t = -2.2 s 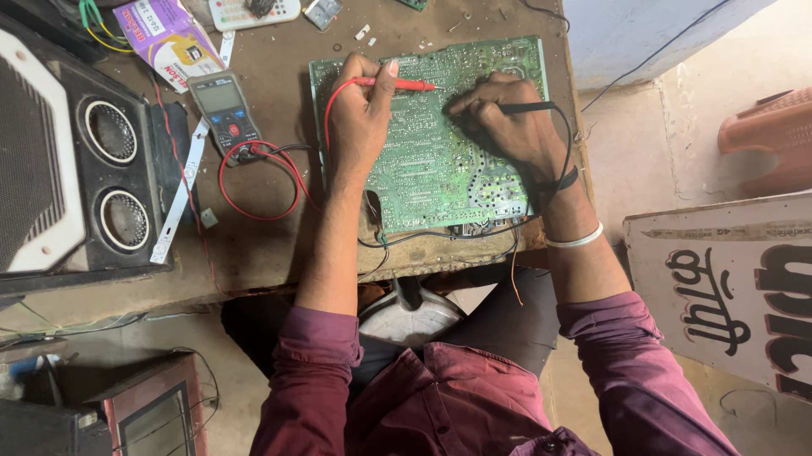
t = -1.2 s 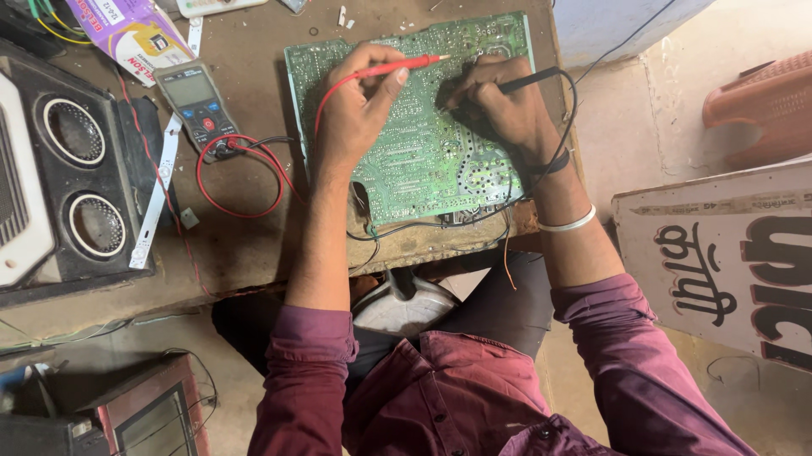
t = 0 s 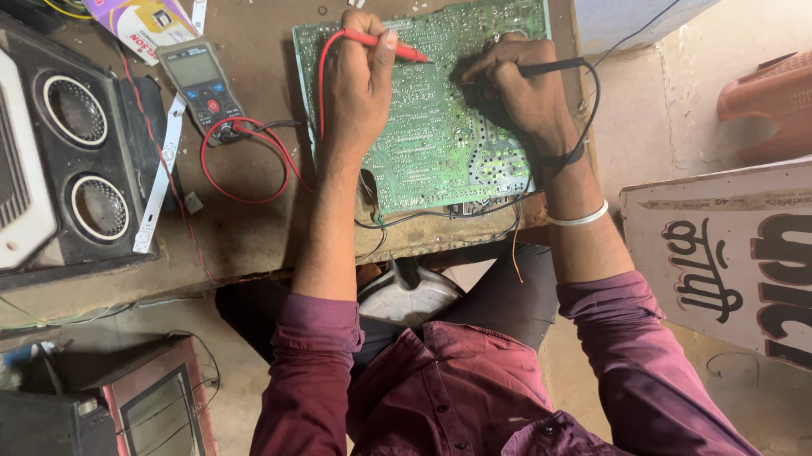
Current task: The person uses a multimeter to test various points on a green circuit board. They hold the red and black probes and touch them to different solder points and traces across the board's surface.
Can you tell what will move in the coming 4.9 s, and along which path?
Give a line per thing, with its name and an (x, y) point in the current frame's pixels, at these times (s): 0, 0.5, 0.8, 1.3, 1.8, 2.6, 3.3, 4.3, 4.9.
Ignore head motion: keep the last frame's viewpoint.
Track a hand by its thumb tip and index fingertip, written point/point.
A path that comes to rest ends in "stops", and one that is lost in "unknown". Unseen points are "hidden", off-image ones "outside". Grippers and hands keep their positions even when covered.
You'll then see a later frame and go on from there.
black multimeter probe: (530, 70) (496, 134) (496, 146) (509, 168) (510, 169) (508, 167) (507, 166) (506, 175) (503, 174)
left hand: (387, 30)/(383, 41) (406, 35)/(396, 39) (421, 49)/(401, 38) stops
right hand: (498, 65)/(470, 73) (468, 133)/(472, 109) (466, 148)/(471, 128) (474, 171)/(473, 154) (478, 174)/(473, 155) (472, 168)/(472, 154) (468, 168)/(467, 152) (466, 174)/(461, 157) (463, 172)/(458, 156)

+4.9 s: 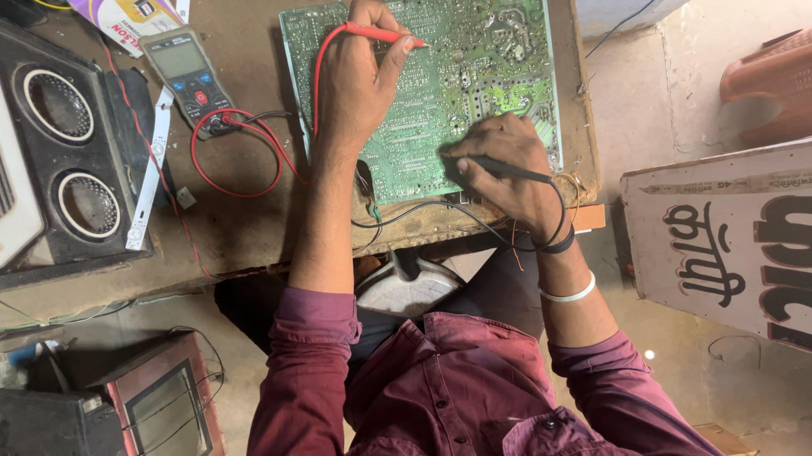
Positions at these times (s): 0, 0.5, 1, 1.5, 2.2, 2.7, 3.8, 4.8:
black multimeter probe: (499, 167) (497, 165) (501, 147) (500, 126) (501, 130) stops
right hand: (458, 166)/(452, 149) (455, 165)/(450, 148) (459, 151)/(461, 144) (459, 134)/(462, 128) (460, 136)/(464, 135) (462, 139)/(465, 136) stops

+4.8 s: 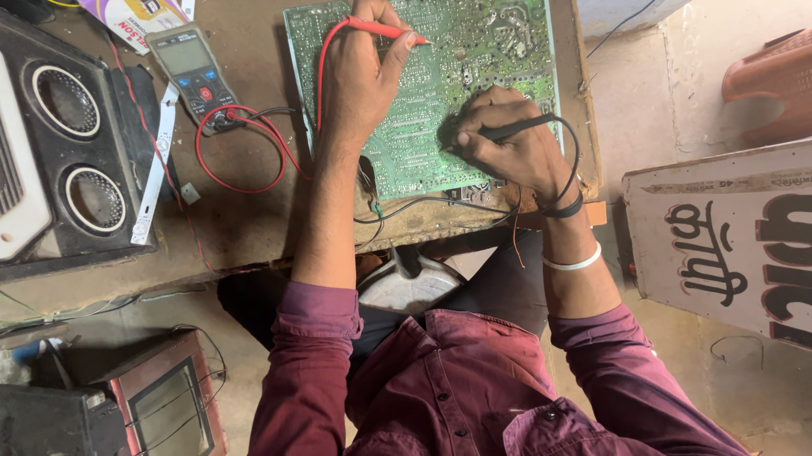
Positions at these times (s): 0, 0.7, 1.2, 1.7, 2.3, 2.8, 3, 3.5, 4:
red multimeter probe: (387, 32) (387, 31) (389, 30) (391, 35) (418, 41) (413, 37) (411, 36) (407, 33) (397, 31)
black multimeter probe: (501, 132) (506, 132) (505, 134) (524, 147) (514, 151) (524, 210) (516, 208) (616, 58) (566, 58)
right hand: (462, 141)/(461, 133) (462, 141)/(468, 136) (462, 141)/(466, 137) (483, 151)/(484, 136) (476, 161)/(476, 148) (483, 205)/(485, 192) (479, 208)/(478, 193) (565, 34)/(555, 42) (521, 48)/(527, 46)

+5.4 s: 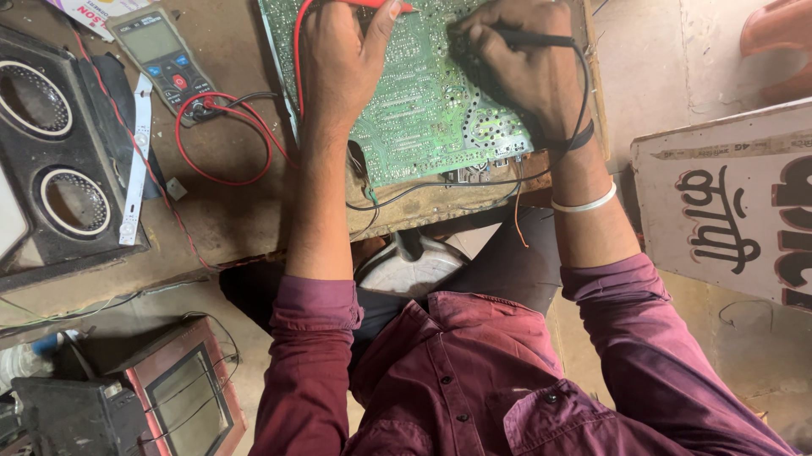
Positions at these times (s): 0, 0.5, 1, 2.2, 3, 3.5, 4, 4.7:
red multimeter probe: (377, 3) (375, 2) (374, 2) outside (384, 34) (382, 44) (352, 26) (350, 25)
black multimeter probe: (523, 37) (525, 33) (513, 41) (515, 35) (524, 22) (520, 26) (536, 22) (529, 39)
left hand: (397, 1)/outside (396, 1)/outside (395, 3)/outside (395, 2)/outside (423, 35)/outside (419, 35)/(413, 31) outside outside
right hand: (486, 27)/(471, 23) (484, 26)/(471, 21) (476, 32)/(469, 29) (477, 28)/(467, 17) (476, 36)/(492, 13) (472, 41)/(489, 19) (501, 18)/(506, 6) (503, 37)/(495, 19)

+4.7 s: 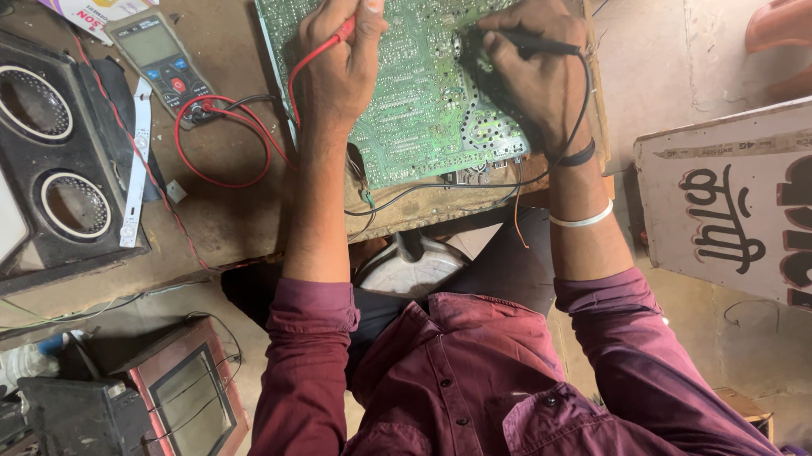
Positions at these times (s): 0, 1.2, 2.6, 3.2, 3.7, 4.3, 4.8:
red multimeter probe: (345, 30) (344, 30) (340, 32) (340, 28) (374, 58) (367, 46) (355, 48)
black multimeter probe: (525, 42) (512, 42) (506, 43) (506, 39) (503, 60) (526, 32) (511, 44)
left hand: outside outside outside outside (421, 56)/(423, 19) (408, 17)/(396, 25) (387, 7)/(375, 11)
right hand: (499, 40)/(490, 22) (472, 41)/(477, 21) (475, 45)/(473, 22) (471, 43)/(473, 20) (460, 64)/(468, 32) (489, 28)/(498, 1) (478, 46)/(476, 22)

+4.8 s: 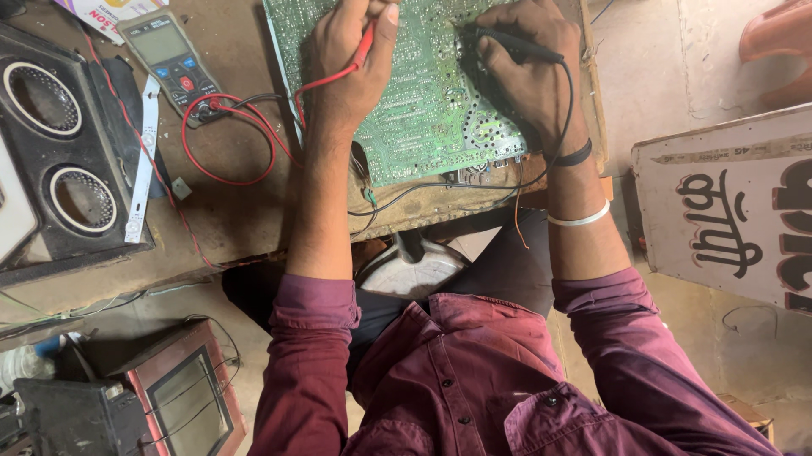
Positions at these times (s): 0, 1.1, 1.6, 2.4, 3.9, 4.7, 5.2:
left hand: (397, 5)/(385, 9) outside/(383, 21) outside/(382, 22) outside/(381, 25) outside/(378, 24) outside/(379, 22) outside/(383, 17)
right hand: (485, 45)/(484, 21) (496, 38)/(492, 14) (487, 39)/(488, 17) (493, 41)/(492, 18) (494, 41)/(491, 22) (497, 36)/(495, 21) (501, 36)/(496, 22)

